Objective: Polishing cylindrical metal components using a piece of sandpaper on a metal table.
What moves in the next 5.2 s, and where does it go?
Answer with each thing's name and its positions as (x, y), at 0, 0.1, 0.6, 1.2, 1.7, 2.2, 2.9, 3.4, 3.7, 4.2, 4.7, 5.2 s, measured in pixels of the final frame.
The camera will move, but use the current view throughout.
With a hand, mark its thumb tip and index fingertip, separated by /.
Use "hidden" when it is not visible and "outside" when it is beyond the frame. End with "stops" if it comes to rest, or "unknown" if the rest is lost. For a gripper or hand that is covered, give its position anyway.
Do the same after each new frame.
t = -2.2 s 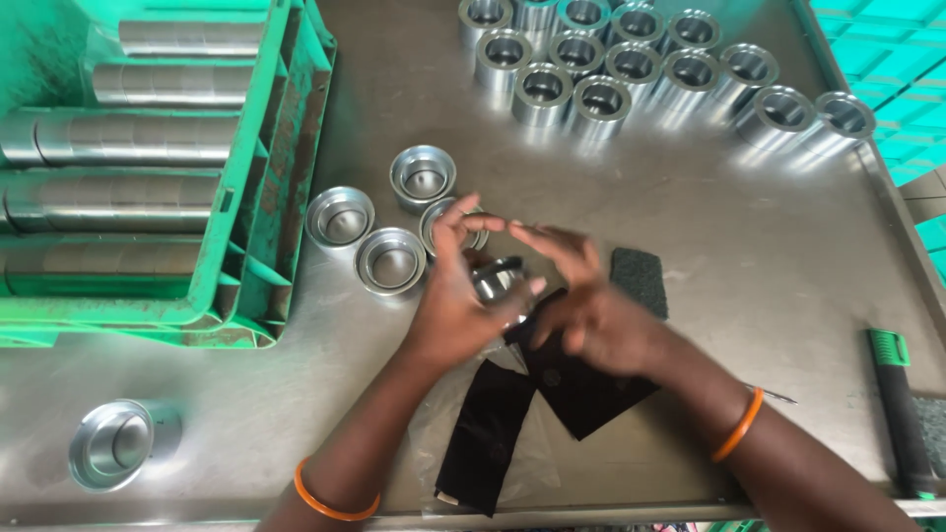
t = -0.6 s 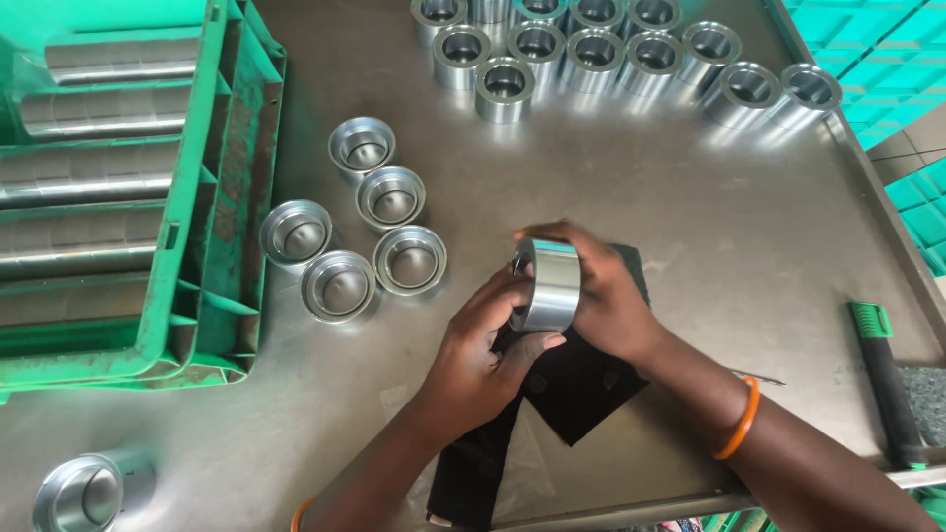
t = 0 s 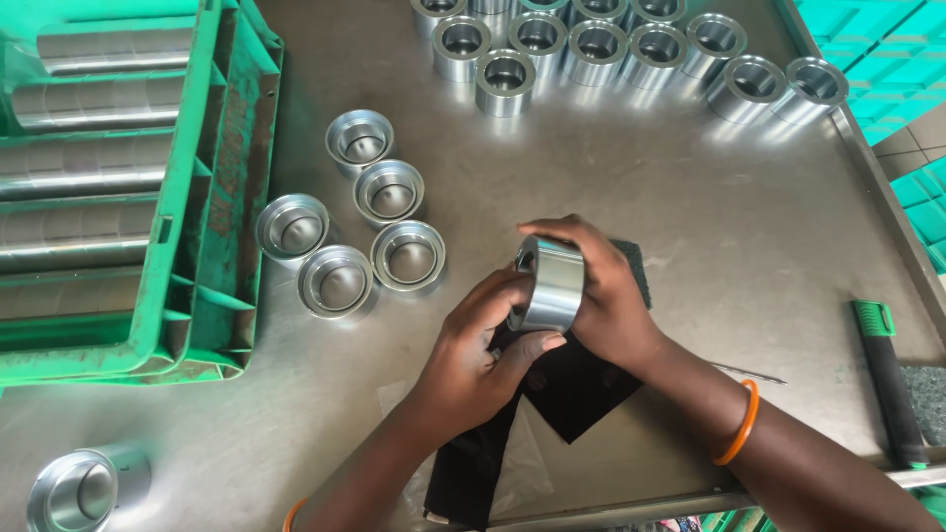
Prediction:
shiny metal ring: (406, 256) (406, 256) (406, 256) (406, 256) (406, 256) (406, 256) (406, 256) (446, 269) (404, 276) (447, 246) (67, 70) hidden
shiny metal ring: (550, 284) (551, 282) (545, 294) (543, 292) (519, 283) (468, 299) (97, 270) outside outside outside outside outside
shiny metal ring: (336, 282) (336, 282) (336, 282) (336, 282) (336, 282) (336, 282) (336, 282) (336, 282) (336, 282) (410, 272) (32, 81) hidden
left hand: (559, 338)/(543, 297) (562, 338)/(544, 296) (562, 342)/(551, 302) (555, 338)/(548, 309) (485, 276)/(514, 268) (403, 251)/(502, 241) outside/(83, 165) outside outside outside outside outside
right hand: (537, 280)/(528, 229) (530, 304)/(507, 263) (546, 280)/(534, 231) (534, 291)/(529, 235) (534, 289)/(522, 262) (528, 367)/(513, 322) (513, 337)/(503, 330) (435, 325)/(430, 294) (394, 334)/(391, 303) (422, 292)/(434, 276) (38, 105)/outside (286, 142)/(289, 117)

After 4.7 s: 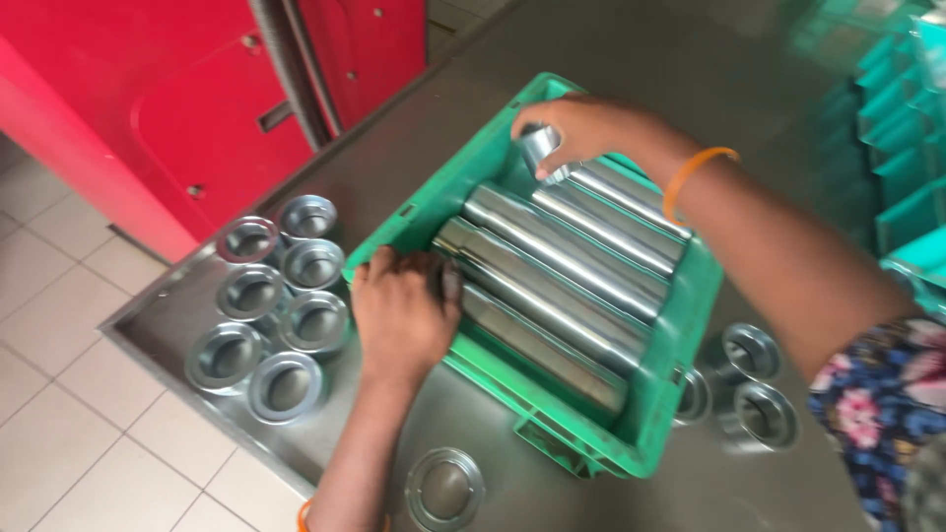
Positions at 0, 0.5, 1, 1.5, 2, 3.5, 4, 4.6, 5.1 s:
shiny metal ring: (443, 281) (432, 268) (406, 267) hidden hidden hidden hidden hidden hidden
shiny metal ring: (764, 415) (764, 415) (784, 370) (750, 354) (604, 118) hidden hidden hidden hidden
shiny metal ring: (749, 352) (749, 352) (749, 352) (733, 369) (597, 127) hidden hidden hidden hidden
green plastic crate: hidden hidden hidden hidden hidden hidden outside outside (629, 159)
clear plastic liner bag: hidden hidden hidden hidden hidden hidden outside outside (612, 153)
left hand: (450, 268)/(438, 269) (436, 258)/(427, 249) (413, 259)/(403, 259) (419, 262)/(409, 254) (442, 268)/(433, 262) unknown
right hand: (537, 175)/(517, 127) (715, 312)/(725, 296) (746, 398)/(755, 385) (723, 387)/(744, 371) (608, 161)/(592, 93) unknown

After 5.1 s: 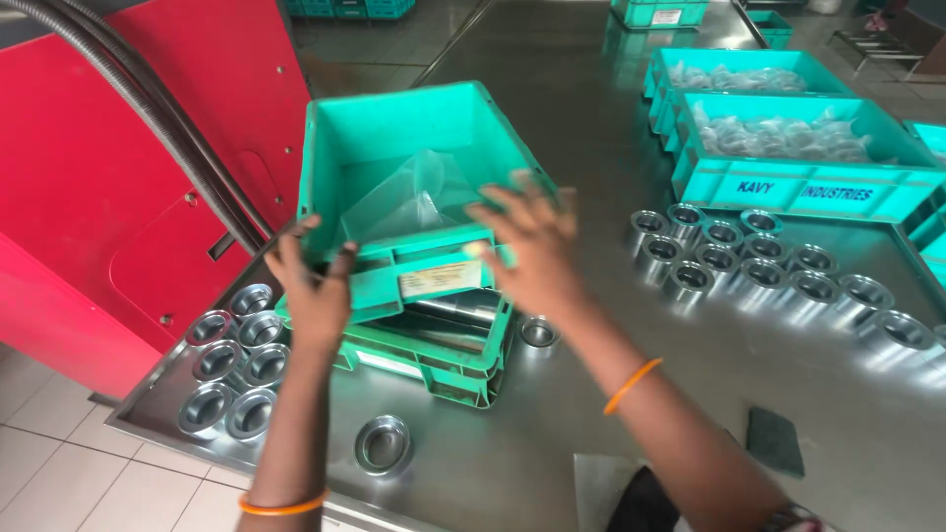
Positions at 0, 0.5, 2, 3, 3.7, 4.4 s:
green plastic crate: (414, 199) (422, 174) (400, 232) stops
clear plastic liner bag: (414, 199) (425, 183) (422, 215) (387, 184) (416, 183) (439, 211)
left hand: (348, 252)/(313, 227) (290, 191)/(281, 175) (388, 195)/(388, 166) (302, 76)/(295, 69) (385, 282)/(380, 227) (408, 304)/(394, 234)
right hand: (478, 251)/(471, 213) (449, 262)/(445, 233) (453, 292)/(450, 289) (457, 282)/(449, 276) (497, 165)/(499, 171) (468, 289)/(448, 275)

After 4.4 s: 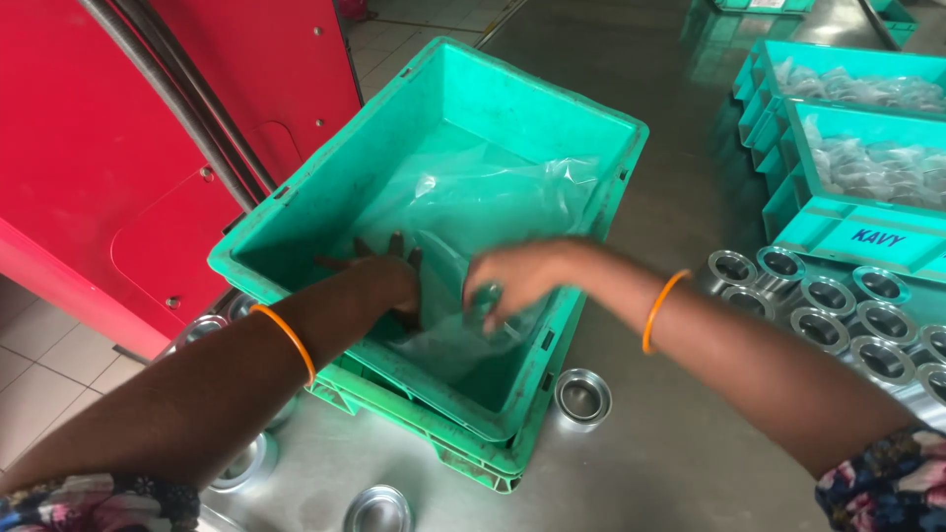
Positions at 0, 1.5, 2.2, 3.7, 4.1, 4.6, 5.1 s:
shiny metal ring: (581, 396) (553, 388) (550, 285) hidden hidden hidden hidden
clear plastic liner bag: (473, 236) (417, 234) (432, 215) stops
shiny metal ring: hidden hidden hidden outside (886, 477) stops
shiny metal ring: (732, 269) (732, 269) hidden (710, 282) (729, 277) (765, 300) (813, 325)
shiny metal ring: (779, 265) (779, 265) (779, 265) (764, 278) (780, 269) (816, 295) (843, 308)
shiny metal ring: (746, 306) (746, 306) hidden hidden hidden (759, 346) (794, 374)
shiny metal ring: (768, 354) (768, 354) (768, 354) (768, 354) (784, 374) (809, 408) (836, 439)
shiny metal ring: (819, 330) (819, 330) hidden (777, 349) (794, 338) (831, 353) (860, 363)
shiny metal ring: (828, 294) (828, 294) (828, 294) (828, 294) (829, 300) (872, 324) (897, 342)
shiny metal ring: (879, 285) (879, 285) (879, 285) (879, 285) (889, 284) outside outside
shiny metal ring: (884, 321) (884, 321) (884, 321) (884, 321) (886, 322) (924, 363) (943, 392)
shiny metal ring: (881, 362) (881, 362) (881, 362) (881, 362) (881, 362) (872, 402) (908, 418)
shiny metal ring: (928, 343) (928, 343) (928, 343) (928, 343) (940, 373) outside outside
left hand: (427, 333)/(418, 246) (434, 387)/(449, 365) (382, 313)/(377, 290) (792, 331)/(748, 276) (821, 345)/(762, 280) (851, 380)/(825, 329) (876, 411)/(868, 378)
right hand: (499, 332)/(476, 308) (563, 422)/(563, 388) (560, 329)/(536, 271) (905, 480)/(938, 447) (862, 307)/(878, 290) (873, 357)/(912, 348) outside

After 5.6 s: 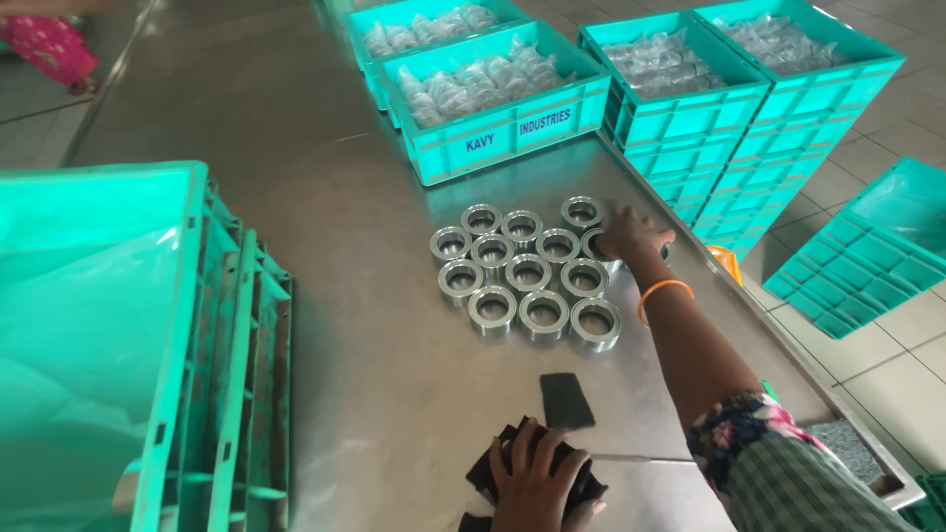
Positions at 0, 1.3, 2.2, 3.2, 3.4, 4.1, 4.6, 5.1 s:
dark green scouring pad: (566, 400) (566, 400) (566, 400) (566, 400) (566, 400) (522, 369) (525, 382) (505, 392)
shiny metal ring: (544, 315) (497, 393) (487, 383) (485, 380) (464, 379) (528, 420) stops
shiny metal ring: (599, 245) (580, 233) stops
shiny metal ring: (650, 248) (630, 235) stops
left hand: (598, 510)/(582, 457) (461, 390)/(477, 393) (495, 423)/(482, 400) (489, 426)/(482, 386) (483, 419)/(469, 380) (531, 450)/(532, 423) (554, 456)/(531, 421) (544, 446)/(536, 419)
right hand: (605, 244)/(605, 201) (494, 387)/(469, 364) (485, 382)/(464, 346) (498, 392)/(492, 408) (501, 397)/(513, 438) (505, 344)/(512, 324) (496, 339)/(484, 354) (468, 368)/(463, 378)

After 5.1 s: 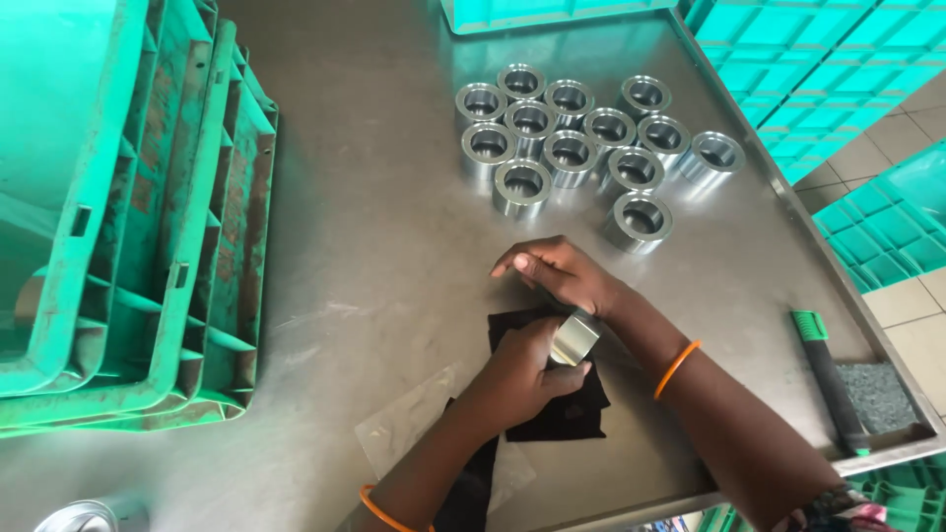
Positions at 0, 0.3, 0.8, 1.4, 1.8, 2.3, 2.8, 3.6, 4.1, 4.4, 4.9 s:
dark green scouring pad: (562, 300) (564, 299) (567, 298) (565, 299) (564, 301) (563, 303) (590, 289) (628, 271) stops
shiny metal ring: (573, 340) (573, 343) (575, 343) (576, 345) (573, 346) (575, 351) (574, 365) (552, 286) (555, 288) stops
left hand: (587, 369)/(579, 339) (580, 374)/(576, 339) (574, 379)/(575, 334) (577, 382)/(575, 350) (575, 385)/(582, 349) (578, 387)/(582, 360) (576, 393)/(578, 342) (568, 343)/(574, 311) (568, 338)/(565, 305) stops
right hand: (514, 265)/(498, 278) (505, 304)/(483, 292) (525, 269)/(497, 279) (522, 265)/(491, 279) (533, 256)/(497, 274) (536, 262)/(500, 246) (511, 314)/(479, 277) (562, 291)/(524, 265) (552, 300)/(528, 256) (553, 292)/(532, 254) (544, 304)/(523, 262)

